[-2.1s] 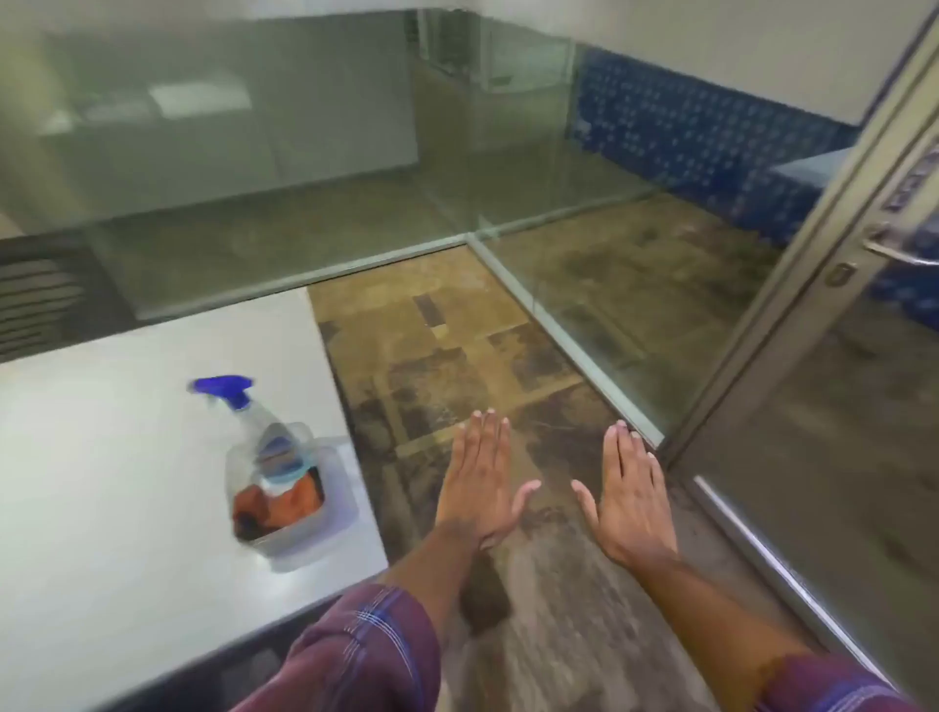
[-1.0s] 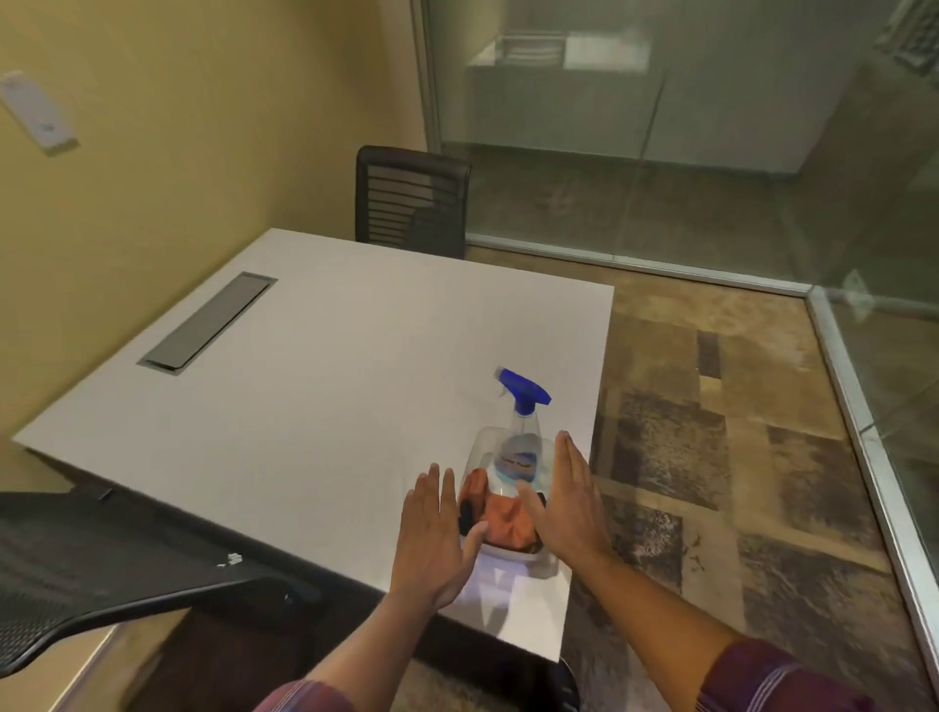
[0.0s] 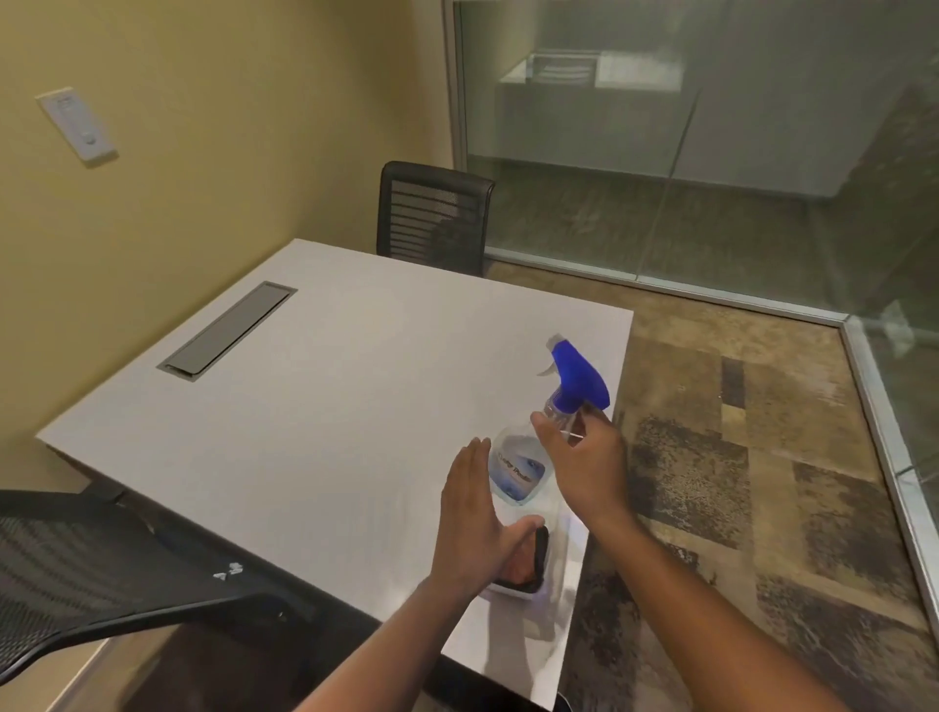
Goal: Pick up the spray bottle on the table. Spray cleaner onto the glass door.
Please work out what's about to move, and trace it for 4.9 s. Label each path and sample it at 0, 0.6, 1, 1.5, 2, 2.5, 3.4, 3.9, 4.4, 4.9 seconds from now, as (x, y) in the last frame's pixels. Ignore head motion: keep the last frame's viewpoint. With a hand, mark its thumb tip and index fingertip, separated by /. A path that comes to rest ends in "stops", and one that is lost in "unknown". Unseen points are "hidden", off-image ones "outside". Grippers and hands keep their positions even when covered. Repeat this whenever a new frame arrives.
clear spray bottle with blue trigger head: (543, 432) (621, 581) outside hidden hidden hidden hidden hidden hidden hidden
left hand: (544, 511)/(490, 441) (593, 673)/(572, 571) outside outside unknown
right hand: (538, 415)/(553, 417) (634, 551)/(664, 526) outside unknown

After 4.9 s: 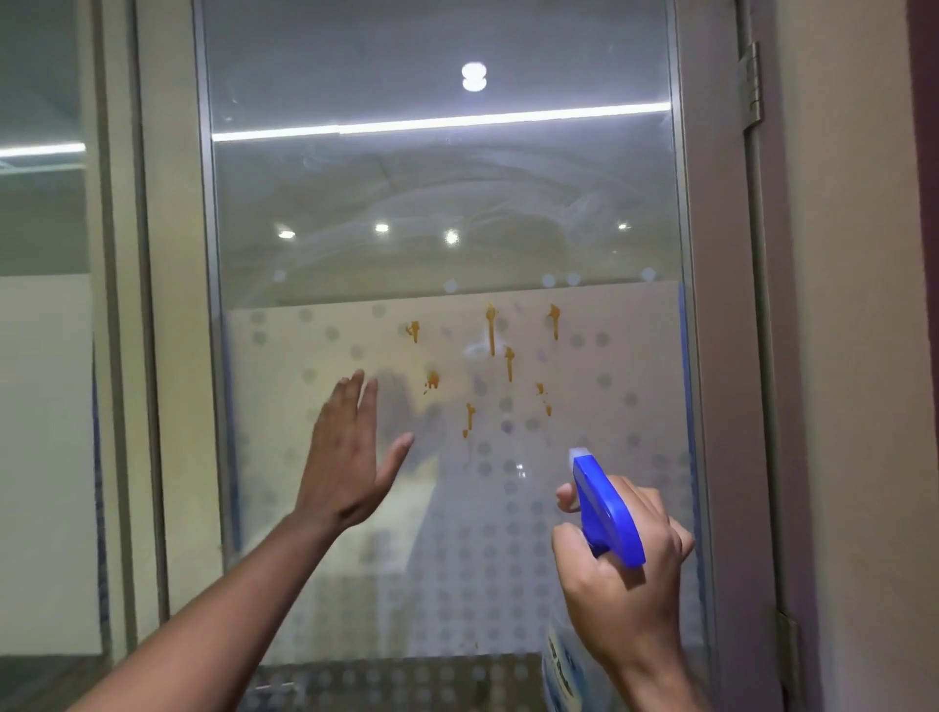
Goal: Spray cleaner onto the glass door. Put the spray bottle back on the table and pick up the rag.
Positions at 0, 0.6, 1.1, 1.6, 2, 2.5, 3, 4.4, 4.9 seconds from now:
clear spray bottle with blue trigger head: (590, 609) outside outside hidden hidden hidden hidden hidden hidden
left hand: (403, 433)/(365, 382) outside/(367, 645) outside unknown
right hand: (579, 540)/(563, 521) (461, 680)/(439, 655) outside unknown

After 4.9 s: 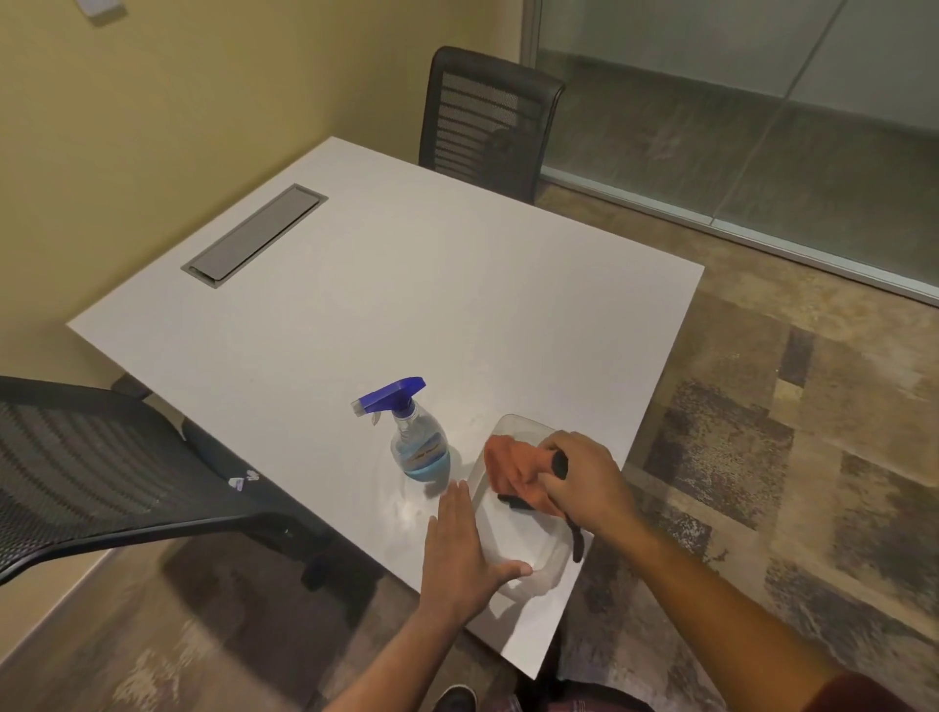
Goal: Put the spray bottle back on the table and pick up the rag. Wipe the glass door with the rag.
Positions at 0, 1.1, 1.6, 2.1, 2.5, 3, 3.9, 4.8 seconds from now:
orange rag with black trim: (528, 477) (549, 662) outside hidden hidden hidden hidden hidden
left hand: (540, 547)/(466, 469) (505, 528)/(596, 537) outside unknown
right hand: (537, 475)/(536, 455) (533, 588)/(605, 505) outside unknown

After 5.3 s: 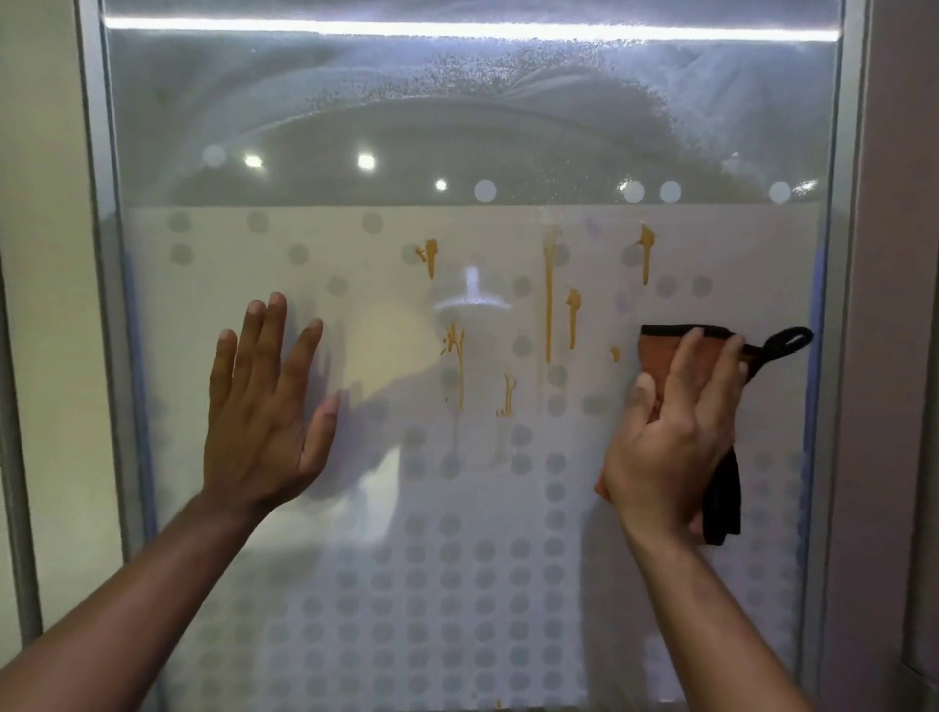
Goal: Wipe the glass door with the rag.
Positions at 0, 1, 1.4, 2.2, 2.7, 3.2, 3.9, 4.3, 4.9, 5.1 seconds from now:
orange rag with black trim: (684, 418) (572, 437) (686, 447) (377, 477) (327, 241) (272, 490) (405, 567) (655, 464) (547, 488) (510, 512)
left hand: (327, 388)/(298, 318) (320, 391)/(302, 318) (318, 389)/(300, 318) (235, 393)/(212, 329) (213, 404)/(178, 337) (123, 416)/(131, 336) (236, 411)/(203, 339) (336, 406)/(294, 336) stops
right hand: (648, 380)/(701, 338) (561, 444)/(521, 401) (658, 428)/(707, 383) (357, 473)/(327, 439) (295, 231)/(281, 166) (241, 499)/(202, 461) (409, 570)/(354, 541) (654, 478)/(659, 410) (508, 505)/(501, 446) (504, 528)/(460, 498)

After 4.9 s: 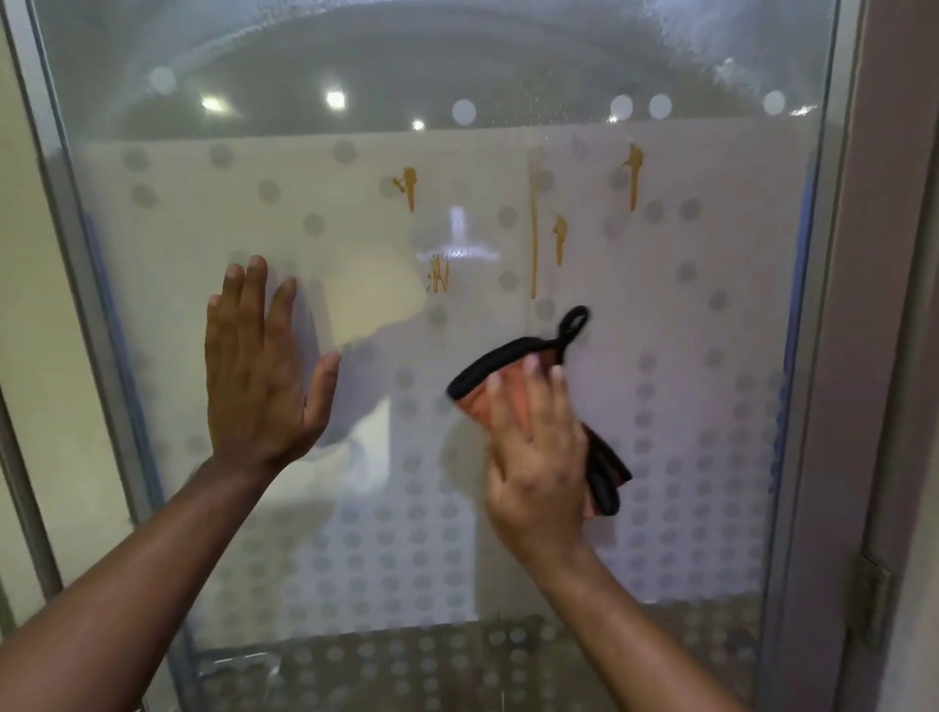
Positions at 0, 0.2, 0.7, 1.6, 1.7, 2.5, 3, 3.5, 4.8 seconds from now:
orange rag with black trim: (536, 418) (501, 444) (709, 278) (740, 152) (759, 82) (642, 244) (643, 93) (674, 59) (635, 255)
left hand: (325, 347)/(272, 275) (325, 350)/(273, 277) (322, 349)/(270, 281) (327, 347)/(276, 281) (327, 348)/(277, 280) (326, 290)/(276, 223) (325, 293)/(280, 222) (323, 290)/(279, 221) (316, 286)/(275, 220)
right hand: (499, 437)/(490, 381) (496, 458)/(452, 432) (698, 290)/(684, 227) (727, 130)/(728, 56) (747, 45)/outside (634, 236)/(605, 187) (598, 72)/outside (658, 19)/outside (666, 230)/(691, 148)

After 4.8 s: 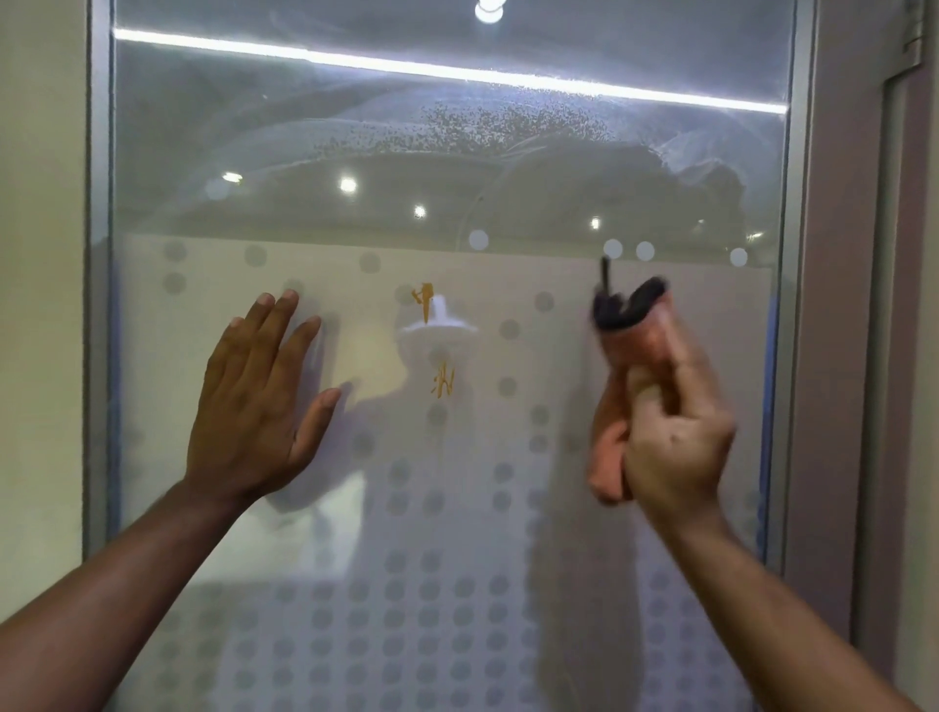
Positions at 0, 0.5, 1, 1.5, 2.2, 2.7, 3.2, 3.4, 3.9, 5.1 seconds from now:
orange rag with black trim: (628, 382) (647, 325) (429, 409) (447, 429) (567, 308) (324, 366) (583, 285) (669, 270) (627, 241) (271, 271)
left hand: (329, 380)/(298, 315) (331, 381)/(300, 316) (276, 372)/(249, 300) (228, 360)/(196, 291) (238, 366)/(209, 298) (205, 366)/(175, 281) (234, 375)/(201, 293) (238, 372)/(205, 296) (241, 371)/(204, 297) (127, 362)/(92, 284)
right hand: (656, 362)/(677, 299) (613, 302)/(641, 253) (391, 429)/(370, 368) (448, 436)/(405, 397) (531, 287)/(557, 227) (298, 365)/(270, 319) (595, 265)/(635, 207) (641, 241)/(702, 191) (600, 210)/(650, 163) (230, 281)/(216, 214)

